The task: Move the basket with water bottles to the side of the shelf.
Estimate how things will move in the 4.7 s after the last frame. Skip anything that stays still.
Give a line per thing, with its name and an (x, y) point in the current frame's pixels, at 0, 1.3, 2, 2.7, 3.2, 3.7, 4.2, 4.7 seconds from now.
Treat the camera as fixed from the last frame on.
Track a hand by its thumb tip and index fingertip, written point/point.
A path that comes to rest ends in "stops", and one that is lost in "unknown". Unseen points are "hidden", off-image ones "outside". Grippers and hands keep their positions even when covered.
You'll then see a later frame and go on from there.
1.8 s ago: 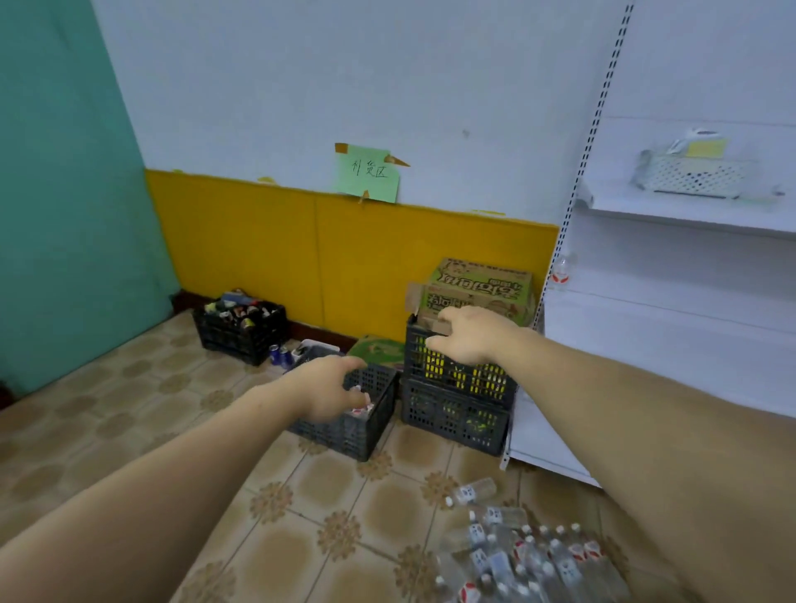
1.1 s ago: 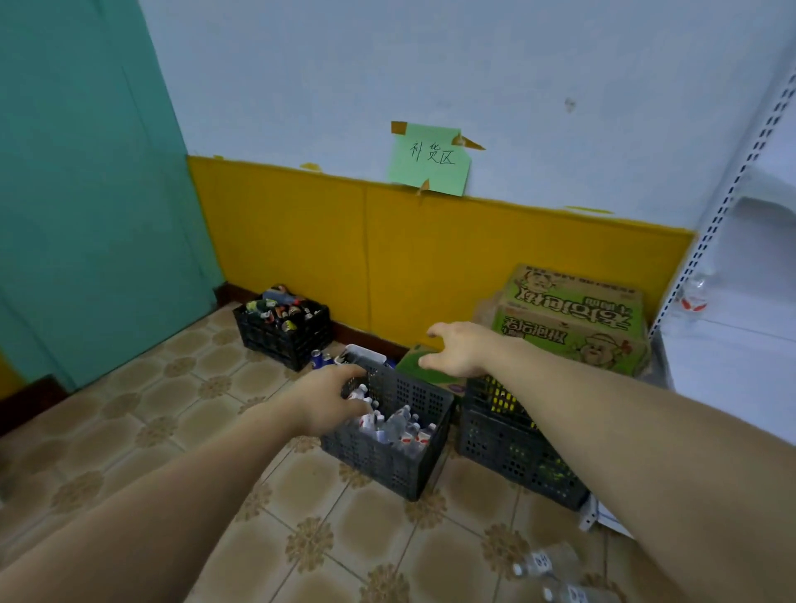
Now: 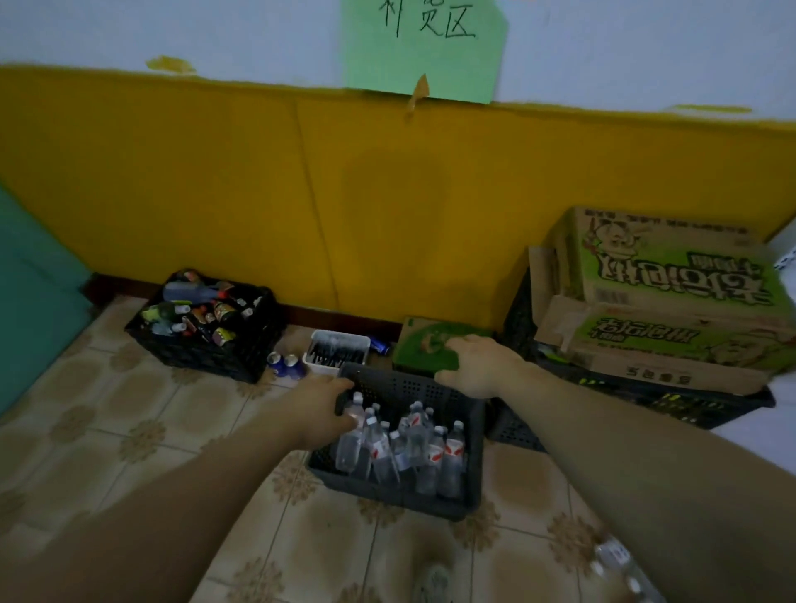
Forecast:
dark gray plastic basket: (400, 441) (398, 440) (400, 442) (400, 442) (399, 450) (390, 437) (445, 526) outside
left hand: (361, 413)/(351, 374) (339, 437)/(334, 412) (335, 439)/(331, 416) (338, 432)/(335, 417) (329, 432)/(328, 414) (289, 399)/(298, 361) (325, 406)/(352, 353) outside/(557, 558)
right hand: (429, 372)/(447, 335) (449, 423)/(473, 406) (460, 423)/(484, 408) (461, 424)/(481, 408) (462, 425)/(485, 407) (475, 425)/(525, 410) outside unknown

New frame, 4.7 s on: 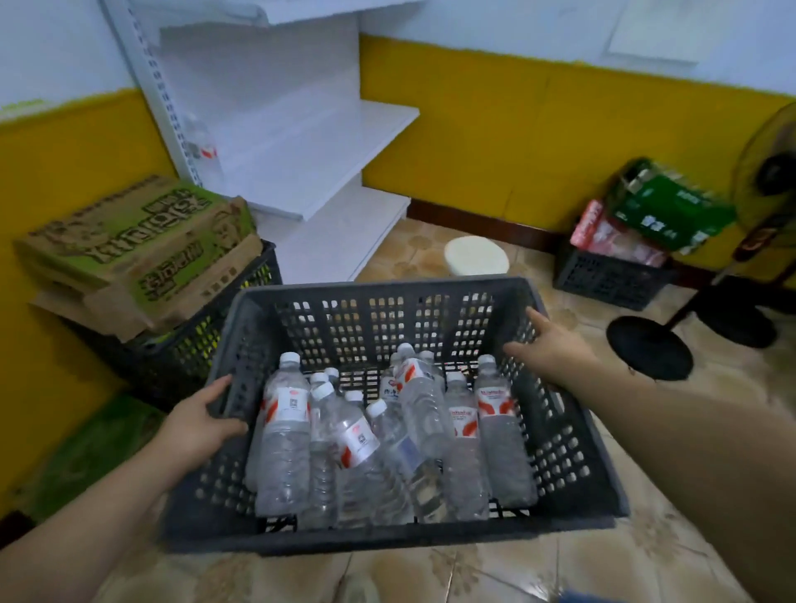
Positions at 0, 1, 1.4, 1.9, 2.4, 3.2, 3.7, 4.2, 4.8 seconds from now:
dark gray plastic basket: (392, 416) (587, 332) (603, 271) (626, 231) (609, 199) (569, 143) (553, 133) (539, 132) (498, 164)
left hand: (249, 425)/(230, 376) (480, 303)/(472, 277) (513, 251)/(508, 230) (548, 221)/(535, 205) (547, 193)/(532, 181) (521, 140)/(507, 132) (511, 127)/(500, 119) (498, 123)/(490, 116) (464, 159)/(461, 155)
right hand: (507, 342)/(529, 304) (684, 315)/(711, 297) (691, 268)/(720, 256) (689, 215)/(704, 202) (656, 183)/(667, 173) (602, 129)/(610, 120) (581, 126)/(587, 118) (571, 128)/(579, 124) (536, 167)/(548, 163)

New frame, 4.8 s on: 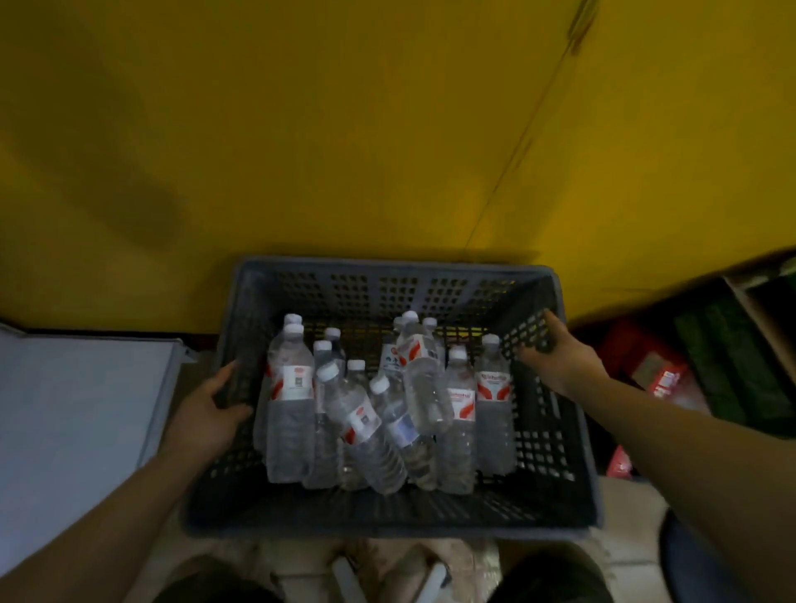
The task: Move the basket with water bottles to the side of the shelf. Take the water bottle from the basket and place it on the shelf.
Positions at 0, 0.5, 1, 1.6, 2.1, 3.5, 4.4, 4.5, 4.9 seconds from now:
dark gray plastic basket: (393, 398) (373, 408) (366, 408) (360, 408) (360, 408) (360, 408) hidden hidden hidden
water bottle with red and white label: (423, 373) (423, 373) (423, 373) (423, 373) (391, 394) outside hidden hidden hidden
left hand: (252, 411)/(240, 362) (276, 420)/(268, 385) (282, 420)/(273, 389) (343, 415)/(327, 389) (383, 413)/(385, 411) outside unknown
right hand: (517, 346)/(548, 307) (457, 368)/(479, 342) (445, 376)/(464, 353) (404, 371)/(422, 343) (377, 381)/(385, 379) outside unknown

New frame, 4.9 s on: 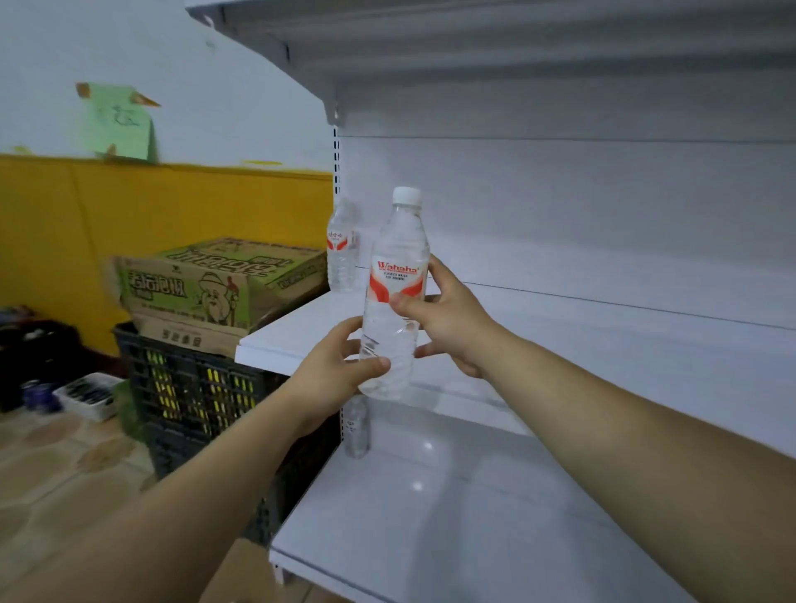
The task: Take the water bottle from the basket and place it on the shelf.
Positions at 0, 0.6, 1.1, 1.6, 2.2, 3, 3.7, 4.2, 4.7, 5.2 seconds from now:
water bottle with red and white label: (394, 296) (382, 268) (366, 258) (362, 254) stops
left hand: (387, 362)/(381, 323) (350, 334)/(336, 319) (343, 336)/(334, 318) (341, 335)/(335, 318) (341, 334)/(334, 317) (342, 334)/(334, 319) (370, 331)/(360, 317) (754, 520)/(739, 440) unknown
right hand: (389, 297)/(403, 256) (375, 276)/(395, 249) (364, 277)/(384, 248) (362, 277)/(380, 246) (360, 283)/(381, 249) (363, 282)/(381, 248) (456, 293)/(473, 271) outside unknown

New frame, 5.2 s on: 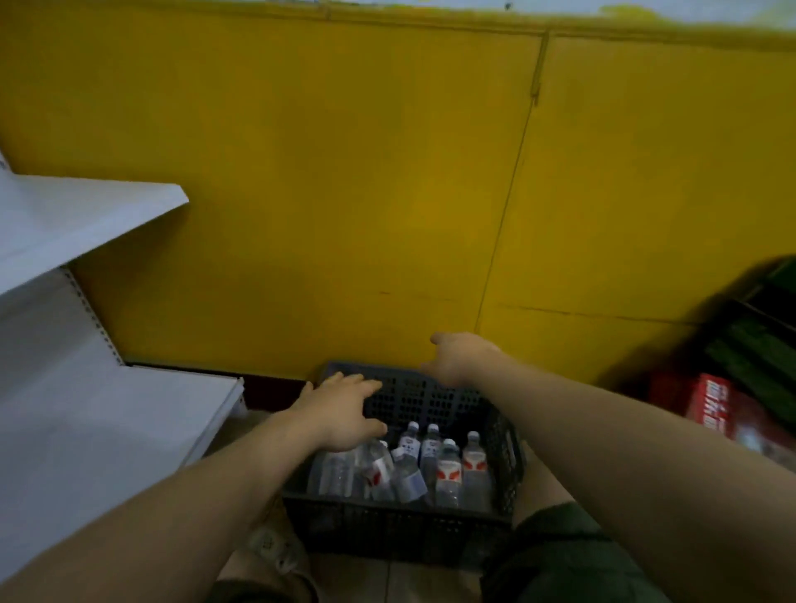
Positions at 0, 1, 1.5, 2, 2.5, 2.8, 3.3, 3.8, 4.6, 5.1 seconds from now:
water bottle with red and white label: (449, 475) (448, 480) (448, 472) (424, 363) (335, 202) (188, 126) hidden hidden hidden hidden
left hand: (392, 420)/(384, 374) (452, 481)/(451, 471) (450, 484)/(449, 469) (424, 400)/(415, 373) (349, 279)/(330, 234) (264, 271)/(230, 190) unknown
right hand: (418, 362)/(434, 336) (450, 436)/(458, 437) (443, 429)/(448, 426) (424, 312)/(426, 304) (337, 171)/(372, 132) (200, 68)/(255, 1) unknown

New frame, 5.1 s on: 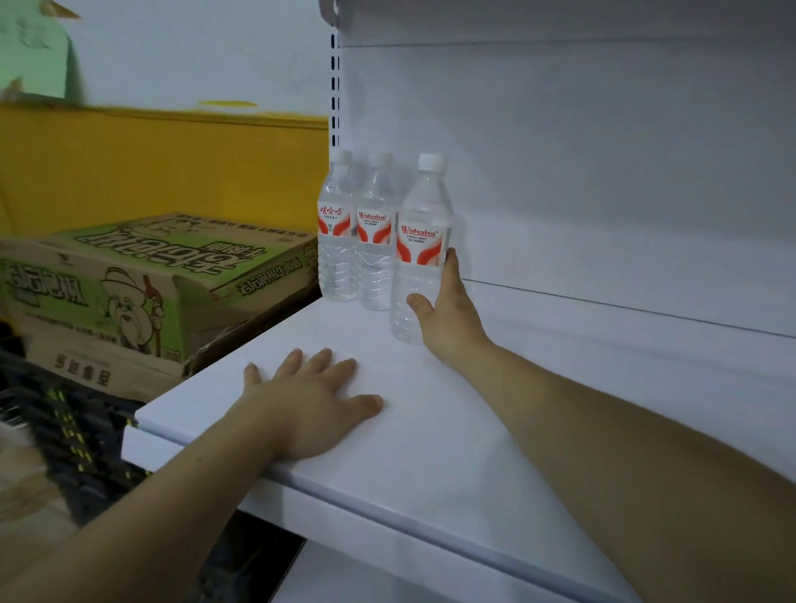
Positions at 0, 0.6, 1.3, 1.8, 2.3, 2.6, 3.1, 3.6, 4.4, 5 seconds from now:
left hand: (379, 392)/(356, 352) (377, 396)/(356, 352) (398, 421)/(372, 376) unknown
right hand: (411, 291)/(446, 245) (409, 277)/(440, 239) (496, 339)/(526, 313) outside unknown

